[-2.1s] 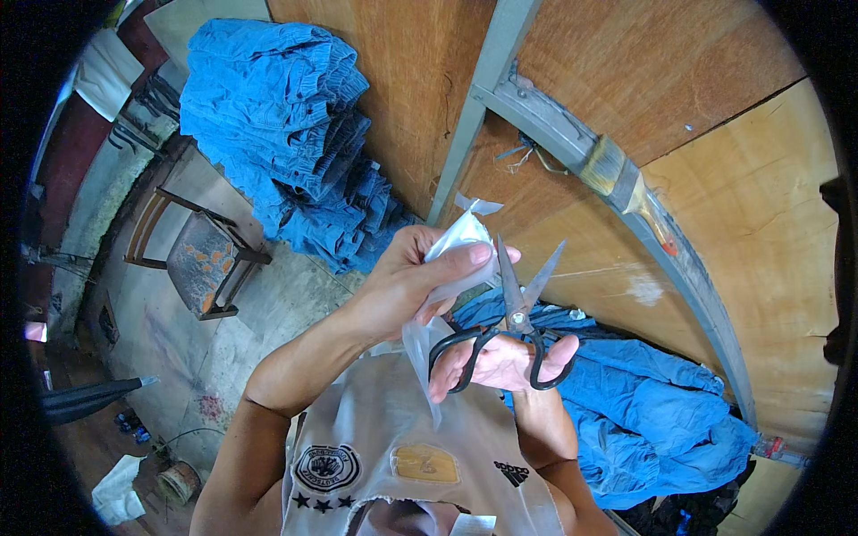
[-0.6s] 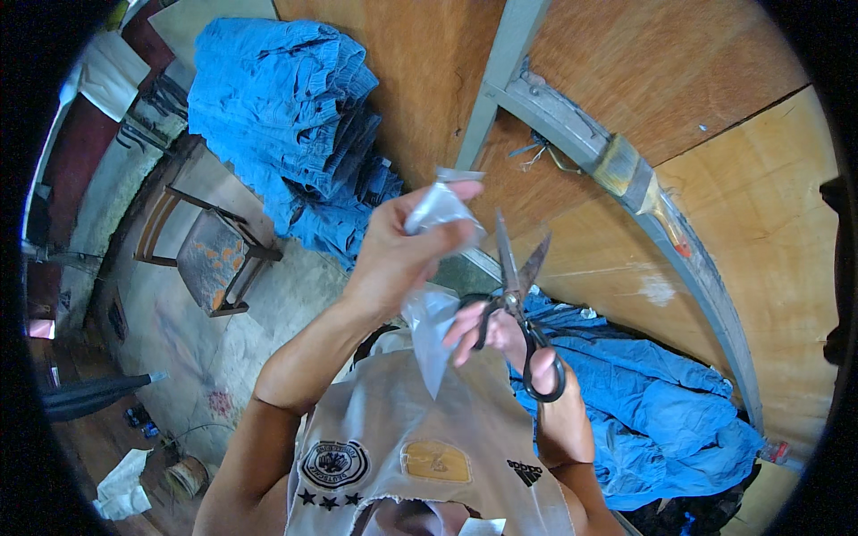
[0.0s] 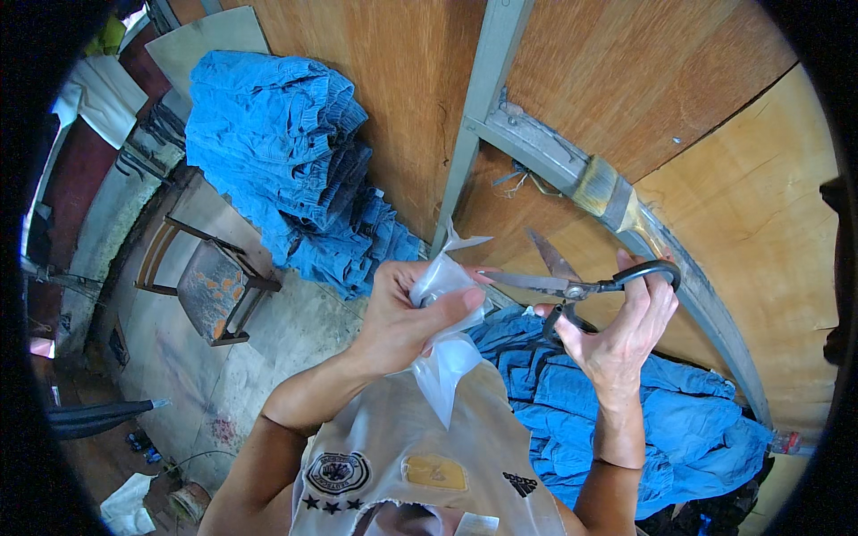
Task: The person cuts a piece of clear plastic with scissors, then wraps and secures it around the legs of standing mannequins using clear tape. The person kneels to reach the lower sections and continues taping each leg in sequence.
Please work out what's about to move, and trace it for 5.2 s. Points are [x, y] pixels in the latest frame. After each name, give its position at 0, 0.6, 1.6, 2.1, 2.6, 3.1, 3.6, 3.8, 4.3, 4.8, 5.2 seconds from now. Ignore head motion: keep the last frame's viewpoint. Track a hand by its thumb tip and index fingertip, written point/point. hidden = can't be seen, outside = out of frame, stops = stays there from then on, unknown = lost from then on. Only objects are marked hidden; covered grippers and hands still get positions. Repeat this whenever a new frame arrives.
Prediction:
black-handled scissors: [576, 288] [564, 282] [705, 296] [697, 289] [689, 278] [689, 278] [689, 278] hidden hidden hidden hidden
clear plastic sleeve: [445, 322] [442, 311] [374, 261] [494, 283] [518, 303] [369, 366] [279, 376] [266, 395] [226, 383] [182, 331] [175, 333]
clear plastic sleeve: hidden hidden hidden hidden hidden hidden hidden hidden [215, 356] [181, 299] [186, 296]
left hand: [480, 291]/[486, 277] [471, 267]/[477, 264] [386, 262]/[384, 272] [511, 266]/[511, 291] [535, 299]/[523, 329] [389, 358]/[387, 381] [239, 358]/[262, 343] [222, 381]/[236, 360] [199, 382]/[210, 375] [167, 344]/[177, 340] [170, 347]/[176, 344]
right hand: [541, 306]/[622, 257] [533, 311]/[601, 264] [712, 314]/[716, 299] [703, 309]/[710, 283] [564, 293]/[561, 258] [531, 303]/[534, 301] [283, 374]/[285, 367] [251, 390]/[262, 383] [210, 359]/[226, 362] [173, 297]/[183, 306] [179, 286]/[185, 292]

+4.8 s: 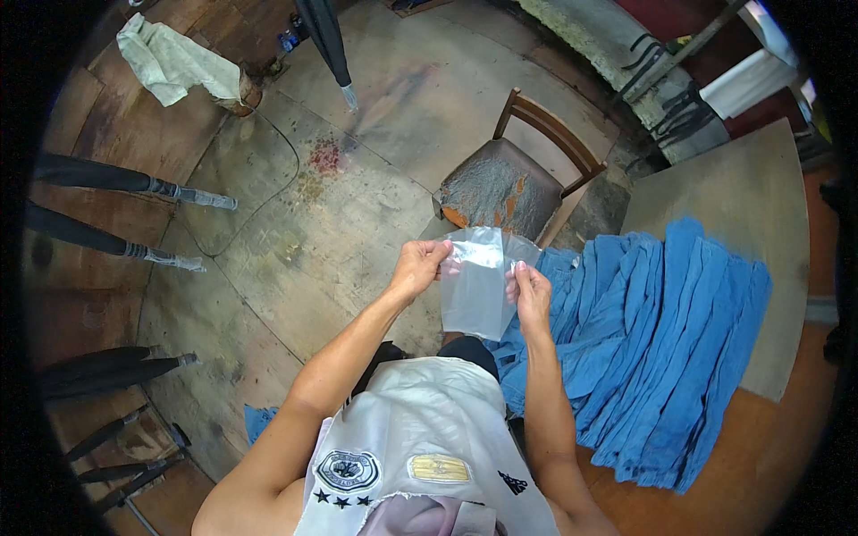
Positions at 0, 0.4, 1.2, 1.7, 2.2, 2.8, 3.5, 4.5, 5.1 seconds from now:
clear plastic sleeve: [472, 281] [463, 227] [426, 213] [439, 209] [423, 222] [369, 259] [328, 307] [343, 282] [375, 270]
clear plastic sleeve: [516, 268] [509, 224] [513, 210] [487, 195] stops
left hand: [450, 241]/[457, 256] [441, 213]/[445, 224] [411, 207]/[410, 210] [434, 207]/[427, 212] [413, 209]/[413, 217] [350, 247]/[354, 261] [304, 298]/[299, 325] [340, 266]/[351, 280] [362, 262]/[348, 280]
right hand: [521, 262]/[507, 277] [524, 218]/[516, 226] [535, 209]/[534, 215] [461, 210]/[453, 210] [428, 213]/[432, 216] [378, 234]/[384, 240] [336, 283]/[352, 283] [355, 281]/[358, 268] [390, 251]/[394, 247]

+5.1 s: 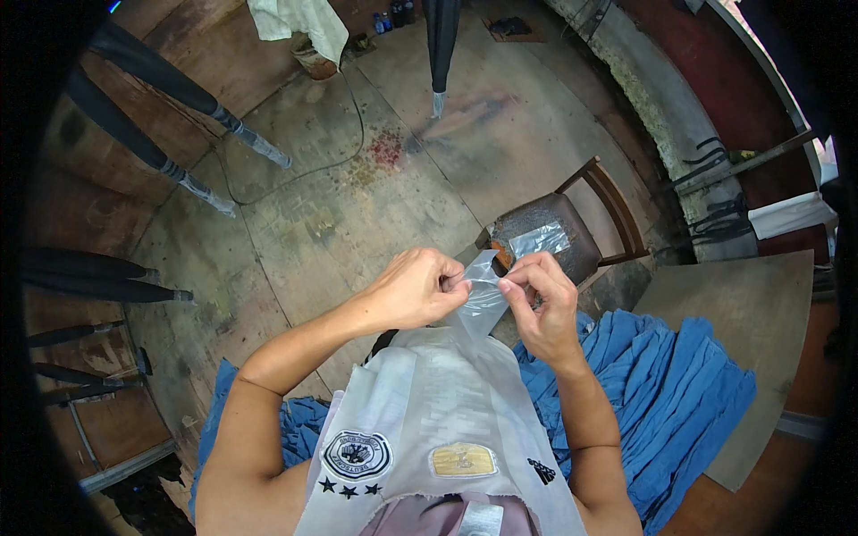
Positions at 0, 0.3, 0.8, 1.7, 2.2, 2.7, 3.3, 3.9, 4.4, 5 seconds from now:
clear plastic sleeve: [480, 295] [484, 284] [476, 287] [448, 264] [376, 276] [320, 273] [278, 168] [256, 204] [254, 216] [238, 188]
roll of tape: hidden hidden hidden hidden hidden outside outside outside hidden [324, 106]
left hand: [470, 284]/[446, 294] [479, 282]/[461, 291] [463, 276]/[444, 280] [422, 270]/[412, 280] [394, 318]/[389, 283] [321, 318]/[329, 323] [303, 175]/[290, 157] [265, 196]/[257, 197] [261, 207]/[254, 210] [241, 188]/[237, 185]
right hand: [502, 284]/[507, 281] [494, 286]/[504, 267] [484, 274]/[486, 272] [468, 286]/[455, 262] [374, 291]/[380, 278] [310, 239]/[315, 234] [261, 162]/[268, 158] outside unknown

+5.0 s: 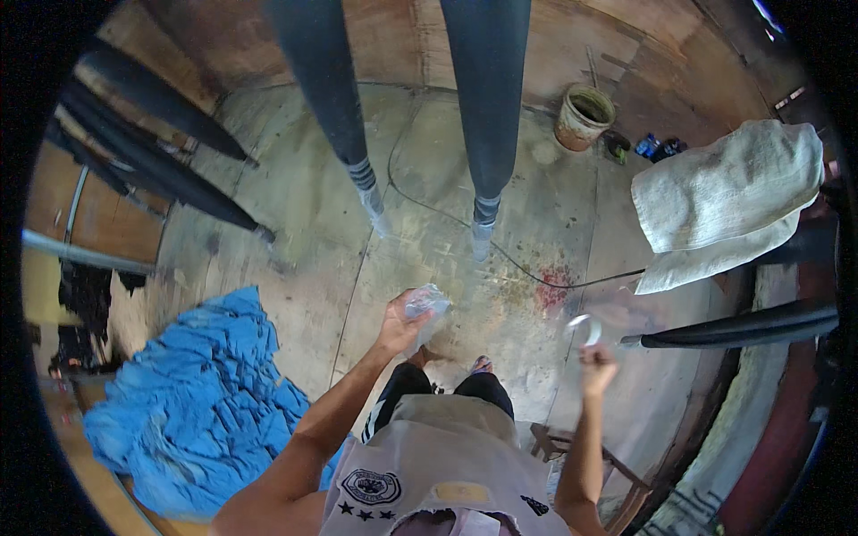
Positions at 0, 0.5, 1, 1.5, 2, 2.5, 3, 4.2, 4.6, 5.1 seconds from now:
clear plastic sleeve: [426, 304] [447, 265] [469, 265] [480, 262] [487, 254] [488, 255] [487, 243] [492, 223] [492, 222] [496, 216]
roll of tape: [583, 331] [461, 320] [442, 293] hidden hidden hidden hidden hidden hidden hidden
left hand: [431, 312]/[428, 295] [450, 272]/[451, 259] [473, 273]/[476, 262] [486, 268]/[488, 257] [490, 264]/[493, 246] [482, 256]/[489, 243] [478, 224]/[483, 222] [481, 184]/[493, 181] [488, 178]/[500, 180] [491, 174]/[501, 174]
right hand: [587, 347]/[588, 349] [473, 322]/[481, 319] [477, 276]/[478, 268] [488, 266]/[489, 264] [497, 258]/[497, 255] [500, 258]/[499, 254] [504, 242]/[504, 239] [512, 205]/[512, 202] [514, 210]/[515, 207] [519, 201]/[518, 197]

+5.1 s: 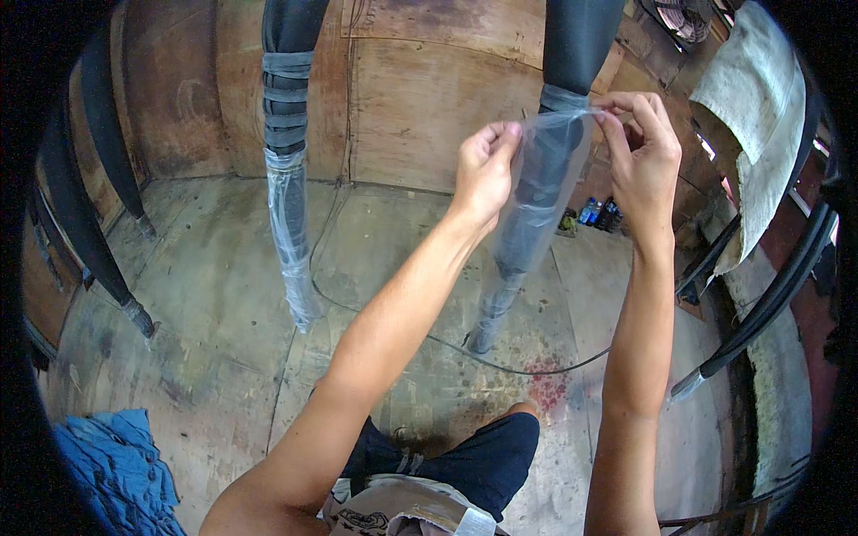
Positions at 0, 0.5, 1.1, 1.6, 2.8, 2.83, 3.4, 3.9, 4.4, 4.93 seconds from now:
clear plastic sleeve: [539, 192] [528, 188] [534, 157] [540, 175] [539, 169] [538, 168] [527, 162] [527, 152] [523, 163] [520, 182]
black inflatable mannequin leg: [556, 134] [556, 134] [556, 134] [556, 134] [556, 134] [556, 134] [556, 134] [556, 134] [556, 134] [532, 194]
left hand: [515, 124]/[526, 130] [514, 119]/[517, 108] [515, 58]/[511, 58] [562, 104]/[572, 113] [521, 94]/[523, 91] [522, 88]/[522, 87] [518, 71]/[513, 59] [516, 50]/[509, 53] [570, 97]/[564, 103] [580, 83]/[572, 92]
right hand: [600, 112]/[599, 99] [581, 113]/[582, 99] [601, 87]/[602, 73] [589, 94]/[578, 96] [595, 94]/[585, 98] [596, 93]/[587, 97] [578, 91]/[580, 87] [573, 81]/[574, 83] [568, 86]/[574, 75] [488, 185]/[494, 185]

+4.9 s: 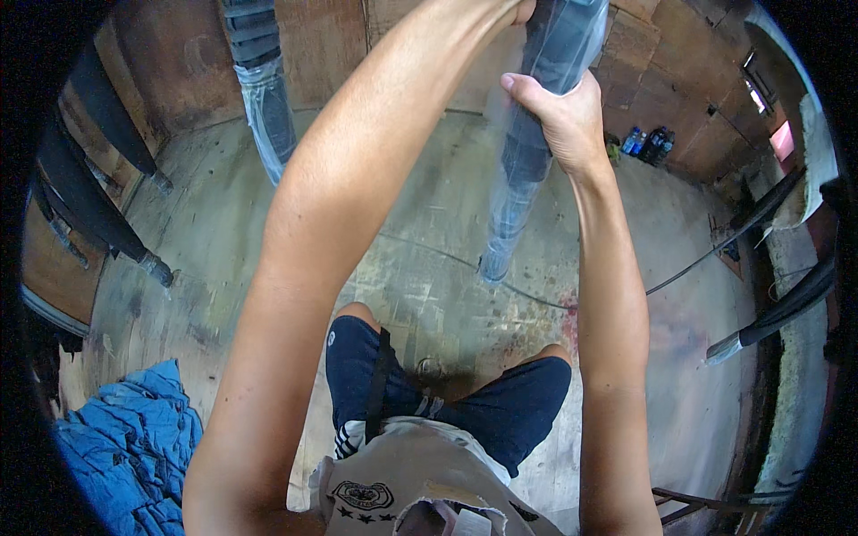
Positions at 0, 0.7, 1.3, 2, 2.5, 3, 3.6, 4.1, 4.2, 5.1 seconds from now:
clear plastic sleeve: [550, 74] hidden hidden [492, 72] [497, 50] [509, 47] [525, 60] [529, 62] [530, 65] [544, 70]
roll of tape: [429, 368] [429, 368] [431, 354] [597, 182] [642, 90] [610, 6] outside outside outside outside
black inflatable mannequin leg: [556, 54] hidden hidden [533, 43] outside outside outside outside outside outside
right hand: [510, 78]/[518, 80] [497, 289]/[499, 285] [436, 362]/[436, 357] [597, 214]/[601, 180] [663, 123]/[662, 98] [628, 29]/[624, 10] outside outside outside outside

